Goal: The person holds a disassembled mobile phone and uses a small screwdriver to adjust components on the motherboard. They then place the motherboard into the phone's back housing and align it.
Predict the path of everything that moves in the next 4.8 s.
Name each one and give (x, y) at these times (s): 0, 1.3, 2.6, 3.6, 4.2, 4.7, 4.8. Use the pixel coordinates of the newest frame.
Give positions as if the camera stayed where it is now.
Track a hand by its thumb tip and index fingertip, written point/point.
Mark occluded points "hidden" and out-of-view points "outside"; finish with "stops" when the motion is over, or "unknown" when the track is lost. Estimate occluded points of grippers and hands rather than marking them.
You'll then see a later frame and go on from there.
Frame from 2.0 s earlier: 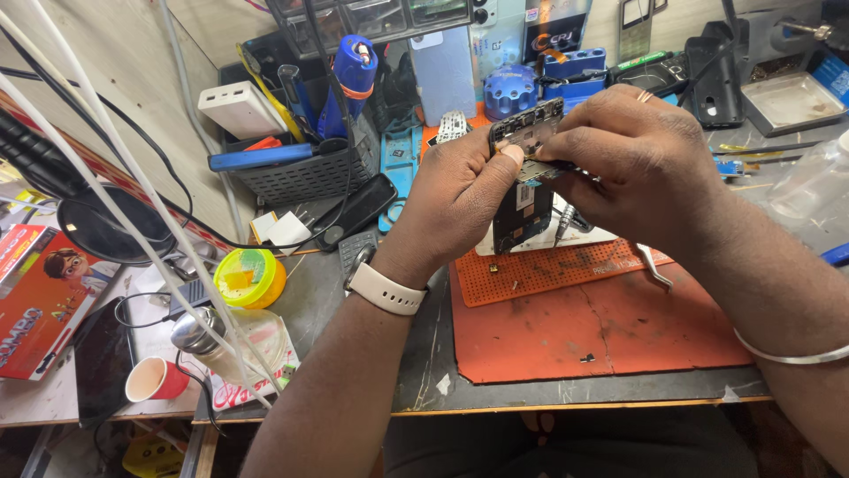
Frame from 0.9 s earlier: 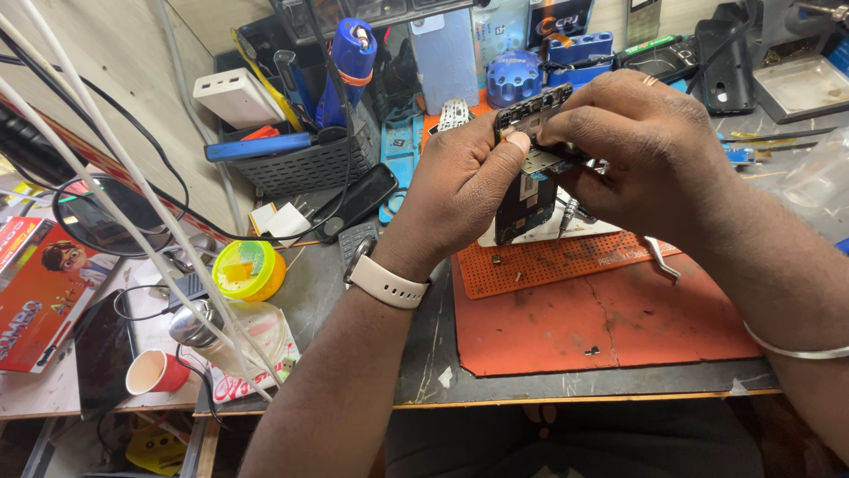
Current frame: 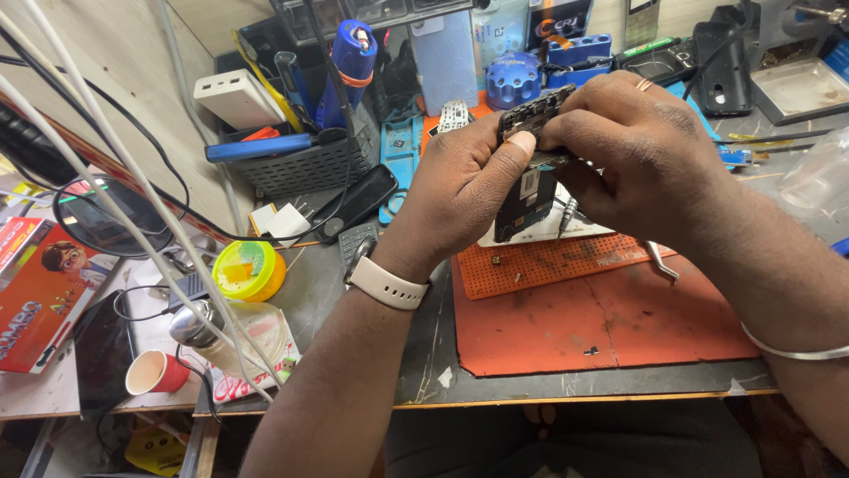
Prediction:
left hand: (525, 137)/(539, 154) (539, 178)/(535, 111) (542, 172)/(539, 101) (546, 173)/(541, 102) stops
right hand: (564, 169)/(550, 139) (561, 165)/(544, 123) (555, 157)/(542, 128) (558, 160)/(550, 126) (558, 159)/(553, 128) (557, 157)/(549, 120) (556, 160)/(549, 120)

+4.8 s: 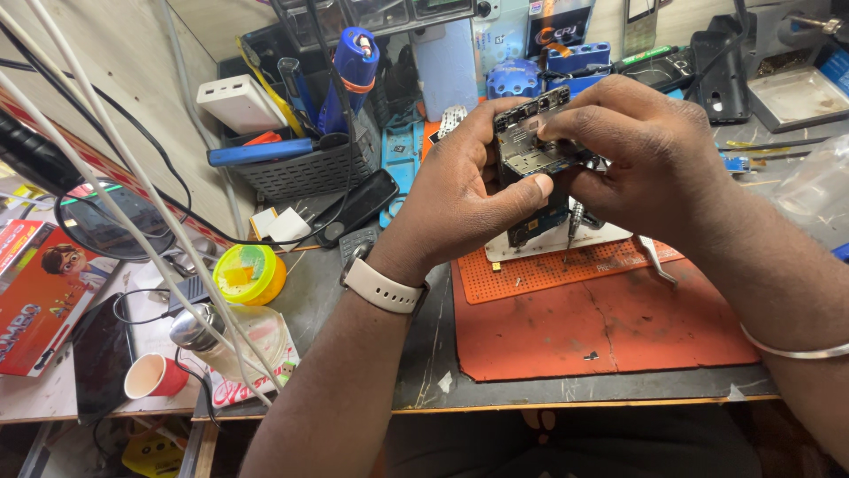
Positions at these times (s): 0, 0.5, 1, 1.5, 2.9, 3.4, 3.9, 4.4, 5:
left hand: (544, 184)/(542, 111) (544, 185)/(543, 110) (545, 187)/(543, 112) (545, 187)/(543, 113) (549, 180)/(549, 111) (535, 161)/(537, 117) (514, 152)/(529, 119) (512, 137)/(518, 117) (513, 146)/(523, 125)
right hand: (554, 167)/(547, 127) (557, 172)/(548, 131) (557, 172)/(543, 126) (557, 174)/(547, 136) (559, 175)/(550, 142) (560, 170)/(544, 139) (570, 175)/(543, 137) (569, 169)/(545, 141) (562, 170)/(548, 141)

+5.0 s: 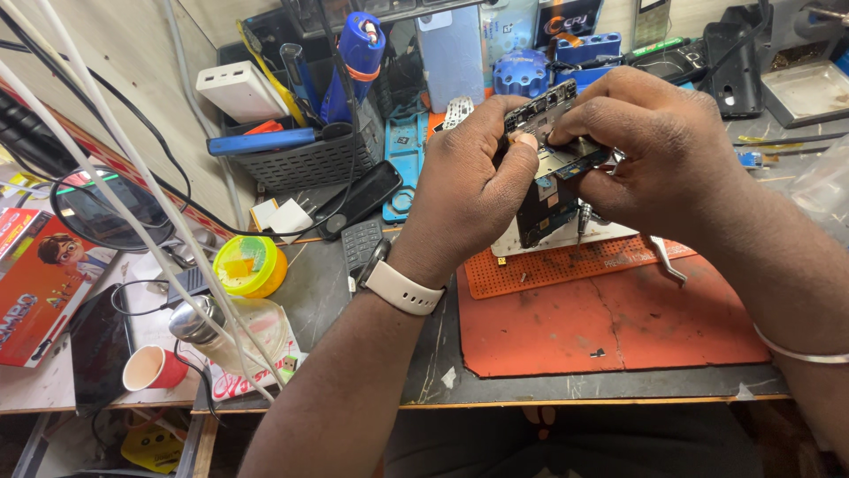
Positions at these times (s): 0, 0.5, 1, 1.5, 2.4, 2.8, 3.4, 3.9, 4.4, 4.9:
left hand: (526, 137)/(536, 115) (527, 137)/(538, 113) (530, 136)/(541, 112) (534, 140)/(544, 114) (549, 160)/(546, 128) (550, 155)/(549, 124) (532, 149)/(538, 123) (533, 145)/(538, 121) (527, 137)/(537, 116) (525, 136)/(538, 116)
right hand: (575, 163)/(562, 132) (580, 162)/(566, 125) (584, 167)/(573, 137) (585, 170)/(570, 140) (583, 167)/(571, 138) (580, 169)/(568, 141) (584, 169)/(560, 128) (577, 173)/(554, 130) (588, 161)/(557, 125) (581, 179)/(553, 127)

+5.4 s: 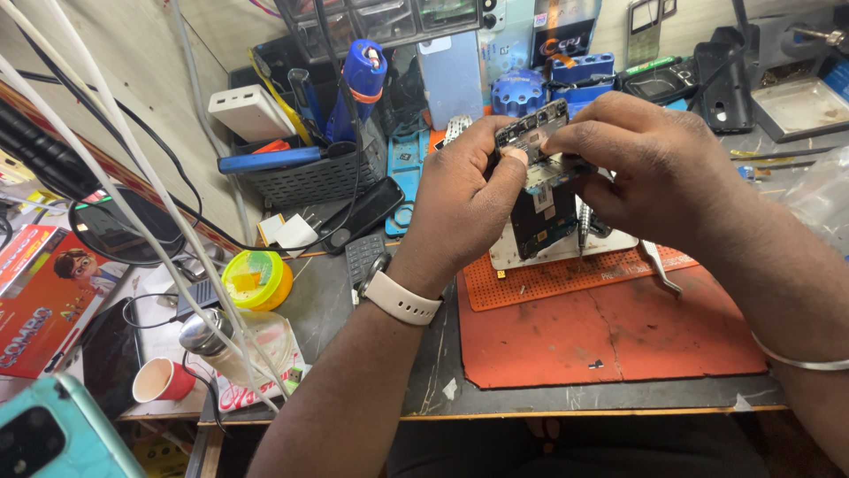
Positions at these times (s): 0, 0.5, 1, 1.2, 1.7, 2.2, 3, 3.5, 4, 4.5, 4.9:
left hand: (519, 150)/(530, 136) (515, 148)/(527, 139) (506, 154)/(534, 136) (540, 168)/(537, 132) (554, 185)/(538, 132) (562, 187)/(523, 125) (526, 198)/(527, 178) (532, 195)/(529, 175) (518, 181)/(529, 158) (519, 188)/(529, 170) (537, 193)/(525, 174)
right hand: (579, 179)/(549, 143) (572, 181)/(552, 145) (576, 171)/(555, 141) (581, 167)/(557, 140) (567, 177)/(553, 138) (572, 174)/(552, 140) (571, 180)/(552, 143) (569, 183)/(551, 151) (559, 170)/(550, 136) stops

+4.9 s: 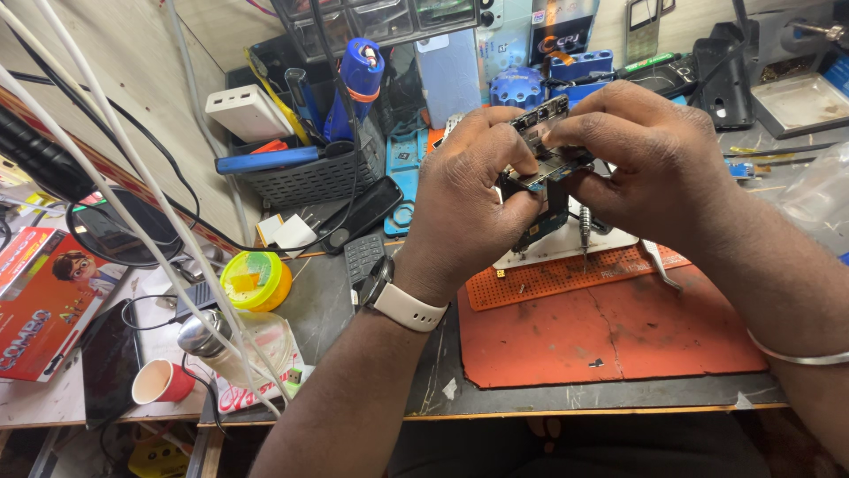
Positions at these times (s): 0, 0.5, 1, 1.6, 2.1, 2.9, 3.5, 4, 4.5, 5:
phone motherboard: (549, 169) (548, 171) (544, 177) (539, 173) (540, 165) (535, 141) (534, 136) (538, 148) stops
left hand: (535, 190)/(523, 171) (536, 190)/(523, 172) (542, 189)/(529, 171) (536, 187)/(530, 166) (534, 179)/(528, 144) (517, 178)/(520, 130) (517, 176)/(507, 107) (525, 175)/(511, 129) (532, 160)/(521, 146) (532, 149)/(515, 146)
right hand: (560, 170)/(550, 131) (556, 176)/(540, 137) (568, 175)/(548, 148) (560, 175)/(544, 149) (557, 170)/(542, 138) (547, 158)/(563, 112) (553, 141)/(560, 99) (559, 141)/(579, 118) (560, 146)/(582, 127) (584, 110)/(622, 111)

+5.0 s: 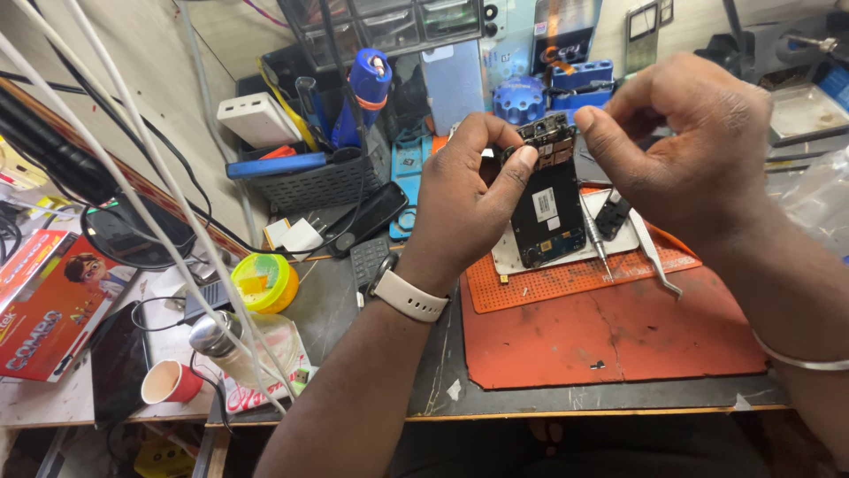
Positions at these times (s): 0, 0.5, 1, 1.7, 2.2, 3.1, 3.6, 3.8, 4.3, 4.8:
left hand: (531, 153)/(514, 151) (510, 163)/(496, 133) (516, 168)/(499, 153) (518, 159)/(499, 151) (515, 162)/(503, 115) (506, 157)/(517, 126) (509, 159)/(515, 133) (502, 154)/(521, 126) stops
right hand: (580, 116)/(618, 117) (614, 259)/(647, 229) (593, 305)/(622, 247) (558, 152)/(552, 146) (554, 159)/(552, 157) stops

